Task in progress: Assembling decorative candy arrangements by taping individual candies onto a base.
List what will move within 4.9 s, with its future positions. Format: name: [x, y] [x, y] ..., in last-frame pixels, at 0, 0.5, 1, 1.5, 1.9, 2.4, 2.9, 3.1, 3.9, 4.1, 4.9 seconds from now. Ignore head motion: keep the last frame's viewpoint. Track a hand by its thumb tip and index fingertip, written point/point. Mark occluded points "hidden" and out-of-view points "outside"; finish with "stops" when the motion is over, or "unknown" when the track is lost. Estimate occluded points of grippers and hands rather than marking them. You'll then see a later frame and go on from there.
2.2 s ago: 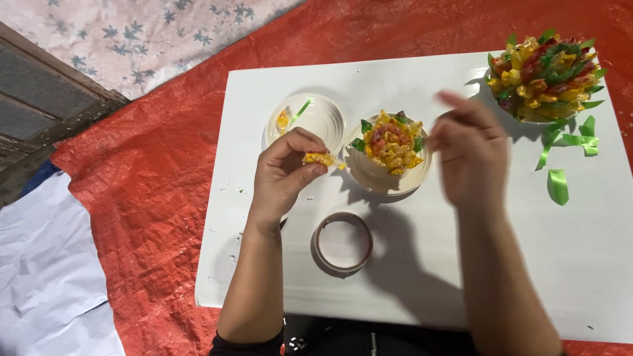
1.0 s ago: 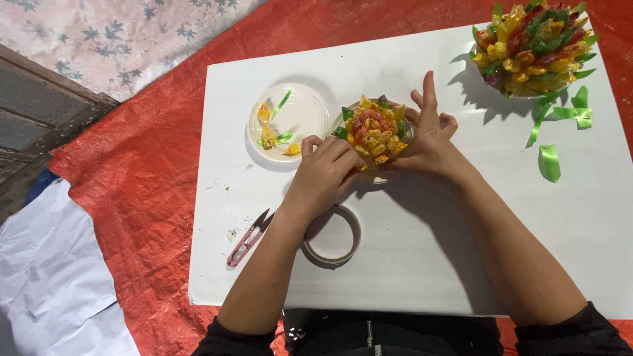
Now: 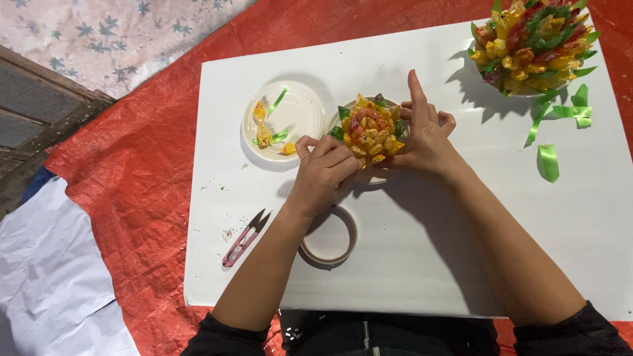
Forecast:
left hand: [366, 161]/[355, 170] [364, 159]/[354, 167] [354, 157]/[354, 153] [346, 160]/[331, 128] [339, 168]/[309, 108] [344, 171]/[313, 106] [358, 163]/[314, 104] [355, 161]/[311, 103] [364, 163]/[315, 103] [367, 158]/[312, 103] [344, 168]/[316, 108]
right hand: [374, 163]/[413, 77] [377, 164]/[407, 79] [375, 164]/[401, 88] [373, 167]/[394, 91] [379, 165]/[402, 87] [378, 154]/[423, 83] [374, 160]/[424, 81] [376, 158]/[423, 79] [379, 159]/[430, 76] [380, 157]/[429, 73] [383, 163]/[422, 77]

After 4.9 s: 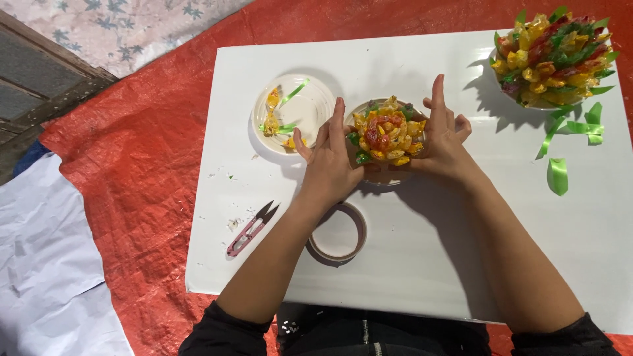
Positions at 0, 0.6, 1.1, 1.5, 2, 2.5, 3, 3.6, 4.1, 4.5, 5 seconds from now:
left hand: [356, 166]/[335, 103] [382, 165]/[339, 97] [351, 167]/[334, 98] [349, 160]/[332, 96] [357, 158]/[332, 97] [360, 164]/[335, 98] [351, 160]/[349, 131] [352, 167]/[355, 147] [350, 151]/[353, 140] [354, 150]/[354, 139] [352, 159]/[352, 122]
right hand: [394, 164]/[442, 81] [390, 165]/[439, 81] [388, 166]/[439, 80] [389, 171]/[434, 82] [394, 164]/[447, 82] [409, 144]/[459, 74] [388, 174]/[446, 84] [399, 170]/[455, 79] [405, 163]/[451, 78] [413, 166]/[442, 80] [407, 169]/[459, 78]

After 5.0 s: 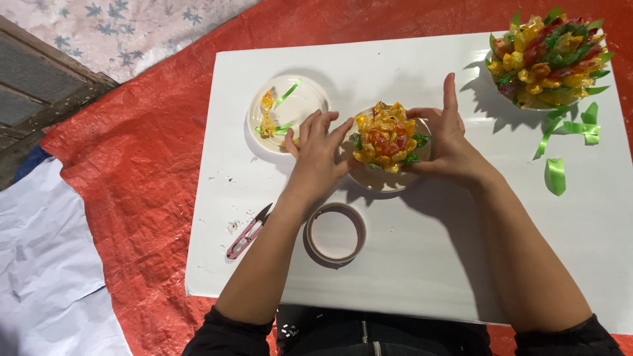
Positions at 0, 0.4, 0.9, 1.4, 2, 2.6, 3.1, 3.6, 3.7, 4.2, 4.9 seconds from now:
left hand: [350, 161]/[349, 125] [359, 168]/[358, 133] [355, 172]/[358, 137] [369, 175]/[348, 124] [366, 173]/[358, 127] [367, 177]/[345, 106] [354, 165]/[335, 103] [367, 173]/[333, 101] [377, 182]/[338, 103] [357, 159]/[333, 104] [355, 154]/[342, 105]
right hand: [405, 171]/[455, 79] [392, 170]/[448, 80] [397, 170]/[448, 78] [405, 166]/[459, 81] [405, 159]/[451, 77] [400, 167]/[446, 85] [405, 179]/[453, 81] [449, 135]/[463, 70] [449, 133]/[455, 73] [447, 116]/[414, 117] [455, 109]/[420, 120]

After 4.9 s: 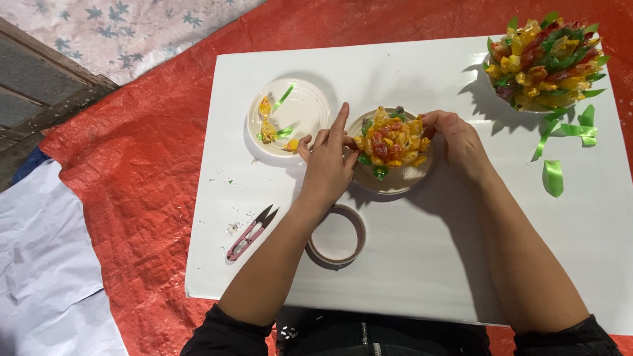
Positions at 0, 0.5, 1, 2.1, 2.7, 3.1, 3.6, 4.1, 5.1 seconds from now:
yellow wrapped candy: [265, 106] [265, 106] [264, 106] [270, 89] [389, 140] [392, 148] [391, 153] [397, 141] [441, 130]
left hand: [355, 156]/[342, 108] [296, 123]/[289, 92] [260, 106]/[258, 89] [268, 91]/[261, 74] [386, 149]/[384, 113] [381, 154]/[379, 138] [379, 146]/[378, 146] [385, 145]/[385, 132] [319, 227]/[337, 214]
right hand: [454, 112]/[419, 122] [450, 111]/[422, 127] [445, 113]/[419, 124] [450, 110]/[419, 118] [385, 158]/[394, 128] [399, 147]/[405, 144] [392, 158]/[400, 158] [401, 145]/[409, 138] [438, 137]/[449, 113]

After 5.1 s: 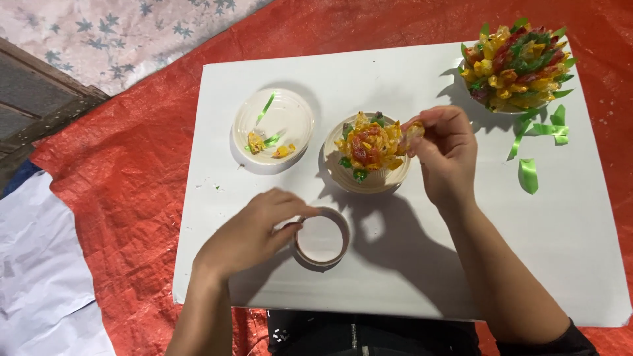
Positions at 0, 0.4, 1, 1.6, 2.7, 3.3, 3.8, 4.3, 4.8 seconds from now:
yellow wrapped candy: [413, 133] [424, 126] hidden hidden [451, 157] [448, 154] [442, 156] hidden hidden
pink thread snips: [238, 230] [239, 227] [234, 217] [234, 217] [227, 201] [224, 205] [259, 168] [367, 177] [363, 179]
roll of white tape: [321, 236] [321, 236] [327, 232] [366, 175] [415, 104] [418, 98] [410, 101] [384, 123] [360, 139]
left hand: [299, 229]/[317, 215] [246, 237]/[243, 215] [313, 259]/[317, 257] [355, 166]/[366, 160] [244, 222]/[227, 192] [227, 219]/[212, 196] [264, 189]/[269, 149] [371, 181]/[374, 197] [367, 183]/[372, 202]
right hand: [413, 139]/[422, 116] [416, 131]/[429, 117] [416, 147]/[414, 138] [395, 175]/[378, 169] [452, 123]/[440, 121] [450, 125]/[441, 117] [443, 128]/[434, 118] [412, 149]/[405, 142] [391, 161]/[383, 154]

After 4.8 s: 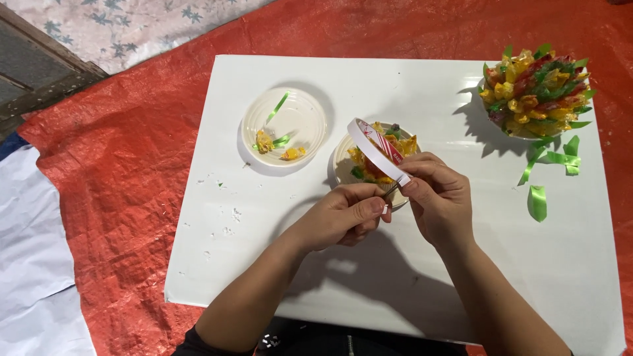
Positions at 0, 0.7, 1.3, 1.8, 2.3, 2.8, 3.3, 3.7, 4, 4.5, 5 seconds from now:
yellow wrapped candy: hidden hidden hidden hidden [472, 162] [475, 162] [476, 162] [482, 161] [475, 163] [448, 172] hidden
pink thread snips: [384, 197] [383, 195] [381, 199] [384, 195] [270, 218] [239, 228] [231, 238] stops
roll of white tape: [378, 151] [375, 154] [373, 154] [377, 148] [447, 109] [451, 110] [452, 111] [459, 110] [450, 112] [417, 126] hidden
small piece of white tape: hidden hidden hidden [412, 183] [509, 156] [523, 152] [532, 150] [544, 151] [531, 150] [485, 169] [430, 212]
left hand: [383, 198]/[385, 218] [382, 198]/[387, 218] [379, 197]/[385, 220] [380, 195]/[388, 213] [291, 235]/[277, 198] [257, 231]/[239, 205] outside/[453, 290] [321, 264]/[278, 218] [258, 246]/[280, 222] [281, 223]/[298, 211] [432, 197]/[437, 207]
right hand: [408, 178]/[399, 169] [403, 180]/[394, 172] [401, 180]/[394, 171] [404, 179]/[394, 167] [511, 153]/[470, 136] [522, 153]/[473, 141] [534, 151]/[477, 144] [544, 150]/[484, 141] [530, 150]/[473, 145] [493, 169]/[447, 147] [430, 208]/[396, 191]

